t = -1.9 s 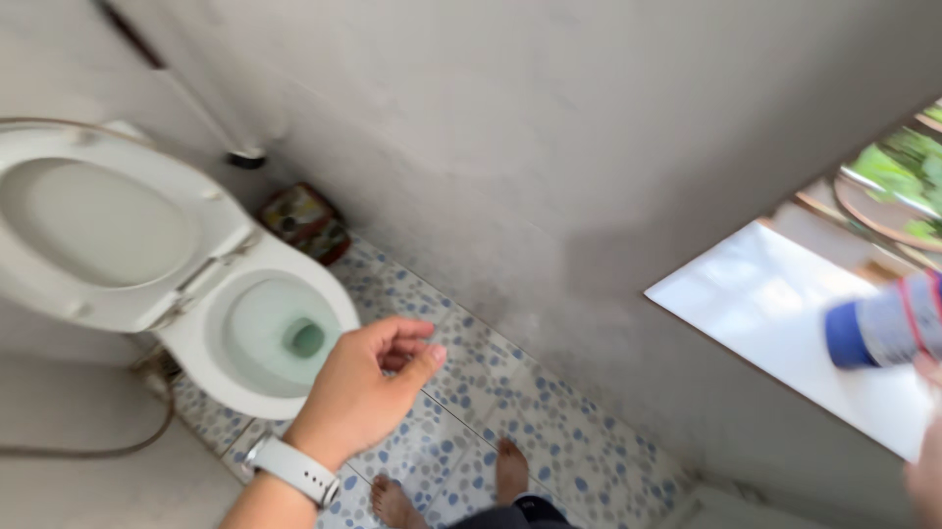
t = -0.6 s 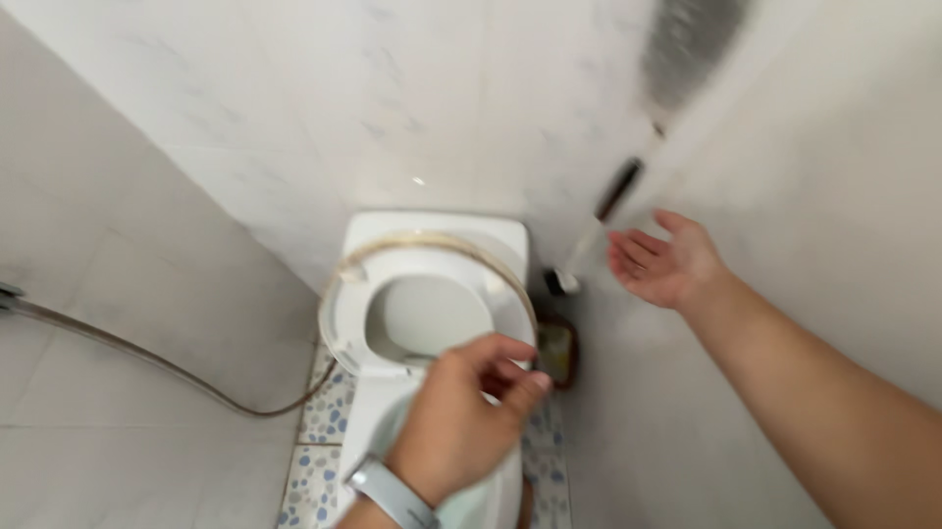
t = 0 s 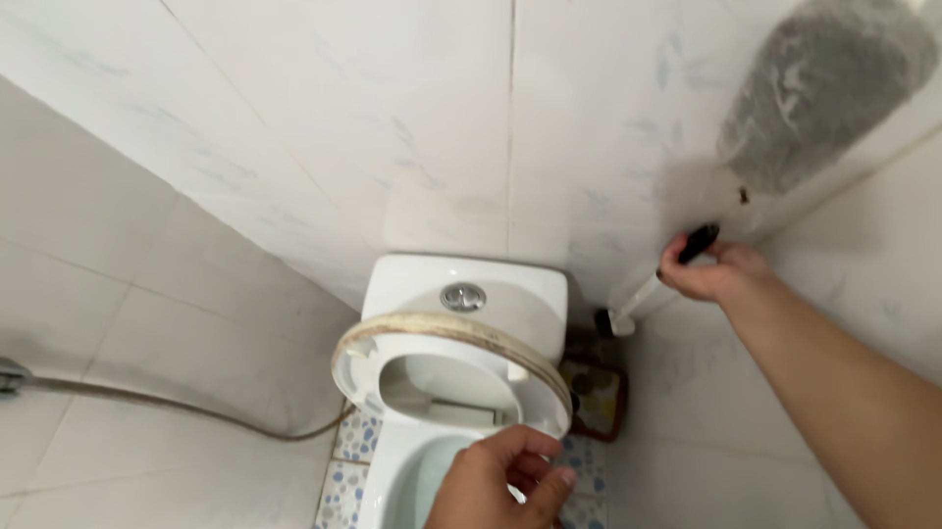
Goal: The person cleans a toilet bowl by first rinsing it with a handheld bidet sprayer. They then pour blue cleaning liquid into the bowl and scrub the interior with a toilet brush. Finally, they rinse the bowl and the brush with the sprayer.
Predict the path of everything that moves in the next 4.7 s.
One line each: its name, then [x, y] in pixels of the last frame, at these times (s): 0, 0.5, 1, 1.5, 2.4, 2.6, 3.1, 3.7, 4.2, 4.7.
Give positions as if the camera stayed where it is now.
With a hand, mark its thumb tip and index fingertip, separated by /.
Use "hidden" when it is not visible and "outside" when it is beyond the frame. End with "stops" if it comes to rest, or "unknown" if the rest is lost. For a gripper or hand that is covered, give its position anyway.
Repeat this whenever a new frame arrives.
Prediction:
toilet brush with white shaft and brown handle: [651, 287] [708, 322] outside outside outside outside outside outside outside outside
left hand: [564, 481]/[553, 462] outside/[539, 503] outside outside outside outside outside outside outside outside
right hand: [702, 244]/[683, 244] [770, 287]/[739, 301] outside outside outside outside outside outside outside outside

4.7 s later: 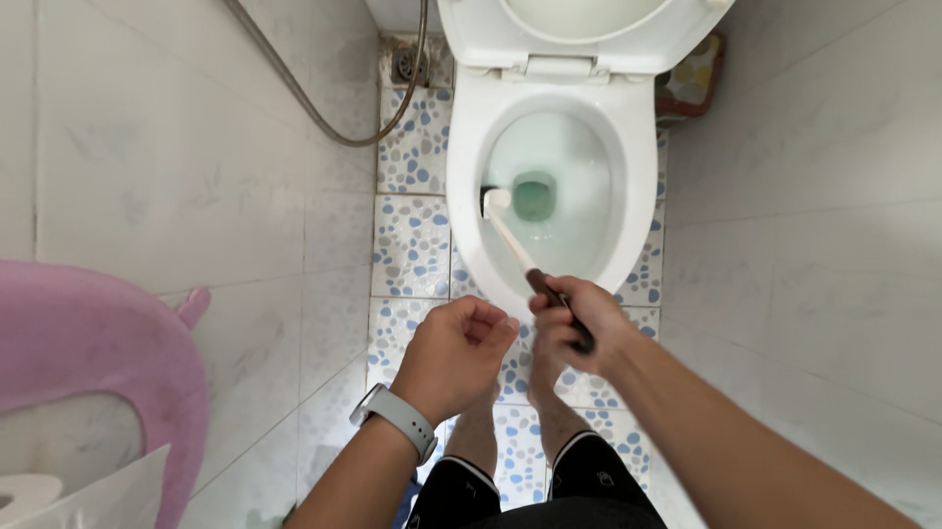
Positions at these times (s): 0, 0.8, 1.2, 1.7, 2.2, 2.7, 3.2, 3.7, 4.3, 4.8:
toilet brush with white shaft and brown handle: [525, 262] [569, 300] [520, 230] [514, 278] [574, 309] [576, 175] [553, 188] [560, 198] [535, 242] [536, 260]
left hand: [514, 326]/[505, 332] [511, 328]/[500, 335] [510, 330]/[499, 336] [511, 328]/[502, 333] [513, 331]/[504, 339] [522, 340]/[510, 346] stops
right hand: [545, 288]/[539, 309] [576, 355]/[576, 342] [520, 272]/[516, 283] [528, 310]/[526, 319] [588, 365]/[586, 345] [601, 200]/[605, 201] [581, 209]/[576, 220] [580, 216]/[570, 220] [562, 259]/[569, 283] [565, 278]/[563, 299]

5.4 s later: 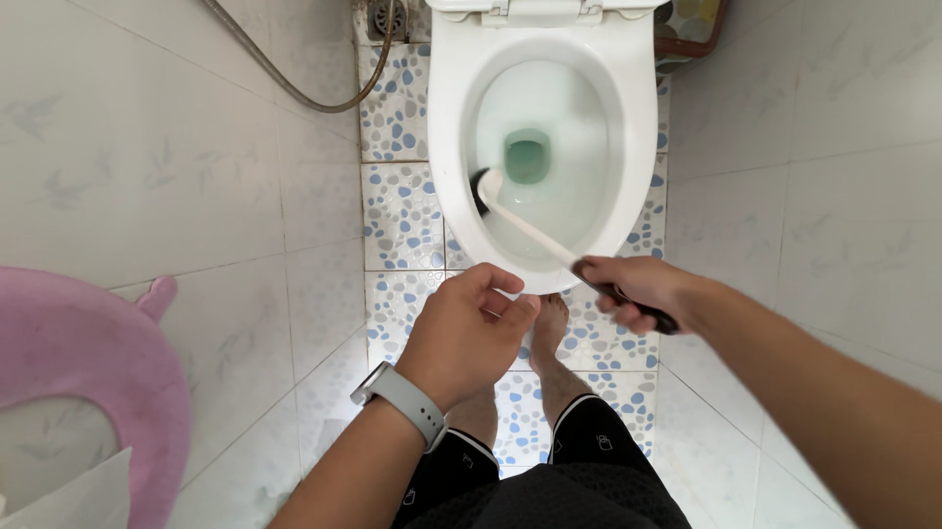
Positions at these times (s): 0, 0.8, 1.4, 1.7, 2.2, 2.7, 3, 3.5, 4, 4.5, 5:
toilet brush with white shaft and brown handle: [562, 254] [567, 214] [574, 218] [559, 226] [538, 242] [583, 270] [574, 264] [606, 243] [623, 251] [582, 278] [553, 237]
left hand: [534, 304]/[517, 298] [526, 311]/[510, 311] [527, 317]/[511, 312] [528, 317]/[514, 313] [532, 313]/[517, 310] [542, 313]/[526, 309] [546, 311]/[528, 305] [547, 287]/[528, 281] [522, 297]/[501, 287] [524, 312]/[506, 306] [512, 317]/[493, 309]
right hand: [590, 273]/[582, 280] [578, 262]/[576, 247] [594, 258]/[592, 250] [574, 265]/[570, 250] [554, 285]/[564, 282] [625, 298]/[613, 289] [602, 288]/[596, 283] [615, 284]/[626, 278] [630, 305]/[643, 302] [599, 289]/[609, 308] [561, 249]/[571, 271]

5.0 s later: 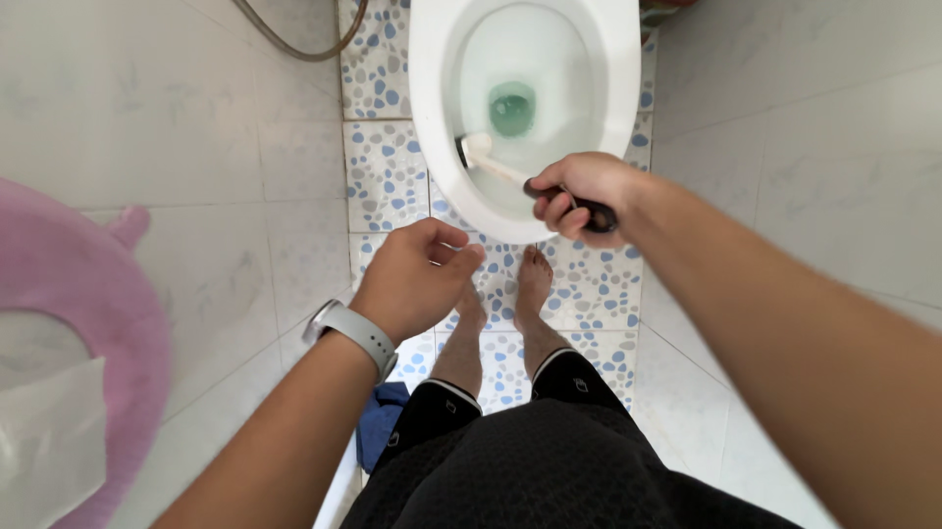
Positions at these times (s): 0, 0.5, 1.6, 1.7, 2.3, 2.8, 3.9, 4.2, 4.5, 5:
toilet brush with white shaft and brown handle: [524, 182] [516, 195] [524, 214] [511, 201] [532, 225] [547, 237] [507, 187] [533, 208] [546, 208] [613, 136]
metal handheld bidet sprayer: hidden hidden hidden hidden hidden [346, 24] [434, 188] [425, 179] [417, 200] [405, 190]
left hand: [480, 250]/[462, 246] [485, 242]/[464, 229] [473, 231]/[456, 224] [474, 229]/[457, 222] [417, 125]/[399, 121] [398, 133]/[376, 126] [441, 234]/[414, 242] [436, 234]/[412, 242] [431, 237]/[401, 258] [423, 230]/[398, 255]
right hand: [532, 194]/[541, 215] [533, 222]/[546, 239] [558, 239]/[567, 253] [525, 225]/[538, 242] [542, 242]/[547, 257] [564, 257]/[566, 271] [530, 227]/[522, 235] [573, 237]/[574, 247] [572, 235]/[582, 242] [622, 224]/[632, 224]

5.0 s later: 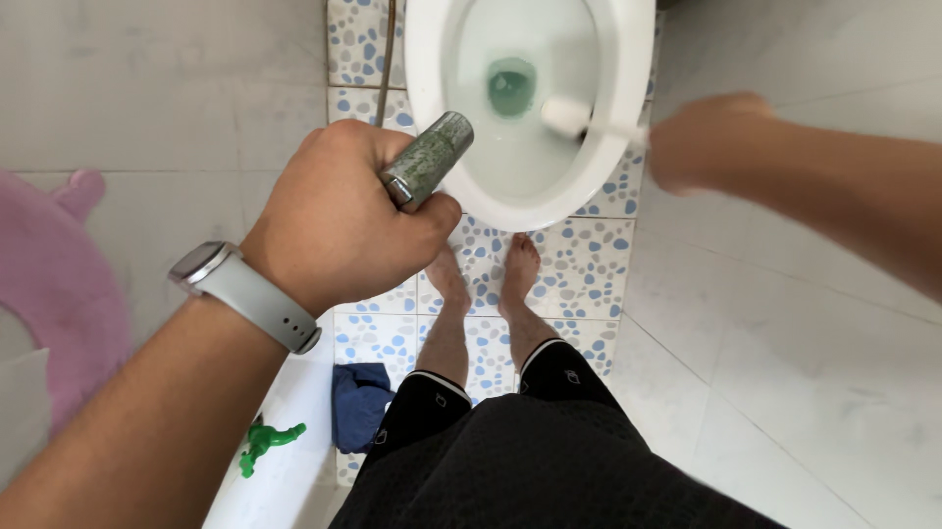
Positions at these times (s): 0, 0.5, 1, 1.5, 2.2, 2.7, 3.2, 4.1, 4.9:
toilet brush with white shaft and brown handle: [630, 132] [549, 183] [508, 164] [532, 44] [527, 48] [559, 26] [514, 46] [592, 58] [543, 193]
metal handheld bidet sprayer: [427, 160] [428, 157] [427, 164] [437, 166] [421, 154] [422, 156] [420, 148] [424, 143] [399, 142]
left hand: [442, 207]/[413, 231] [440, 205]/[407, 230] [442, 212]/[417, 233] [447, 218]/[422, 231] [436, 205]/[428, 224] [435, 204]/[423, 223] [438, 201]/[410, 226] [443, 201]/[418, 224] [426, 195]/[398, 217]
right hand: [631, 224]/[641, 225] [582, 206]/[589, 220] [527, 178]/[540, 200] [578, 43]/[580, 46] [572, 51]/[574, 56] [594, 42]/[594, 43] [555, 52]/[556, 62] [659, 106]/[646, 67] [579, 199]/[590, 210]

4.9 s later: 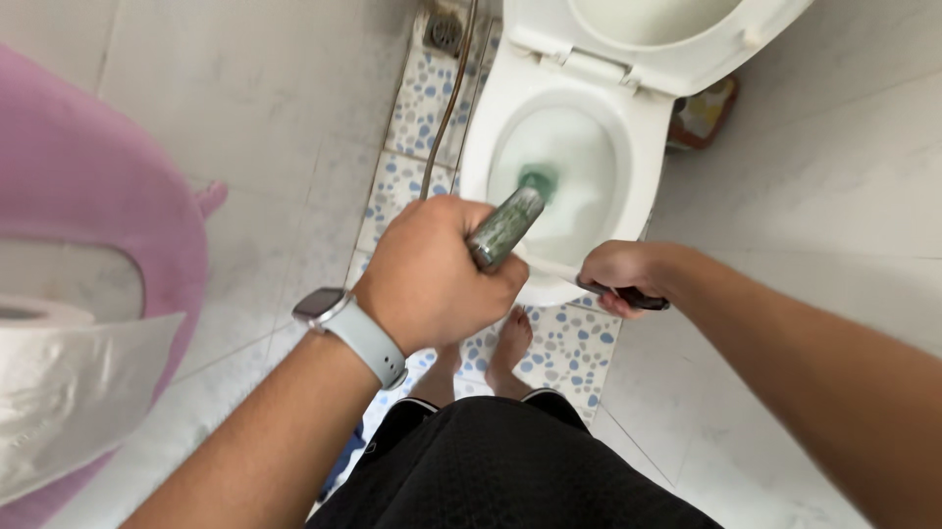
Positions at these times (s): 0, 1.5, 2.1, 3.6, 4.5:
toilet brush with white shaft and brown handle: [567, 273] [543, 279] [549, 290] [544, 288] [591, 286]
metal handheld bidet sprayer: [505, 228] [513, 226] [511, 226] [501, 220] [491, 211]
right hand: [597, 285]/[605, 296] [554, 311]/[551, 328] [559, 309]/[552, 327] [545, 324]/[553, 330] [600, 341]/[607, 350]

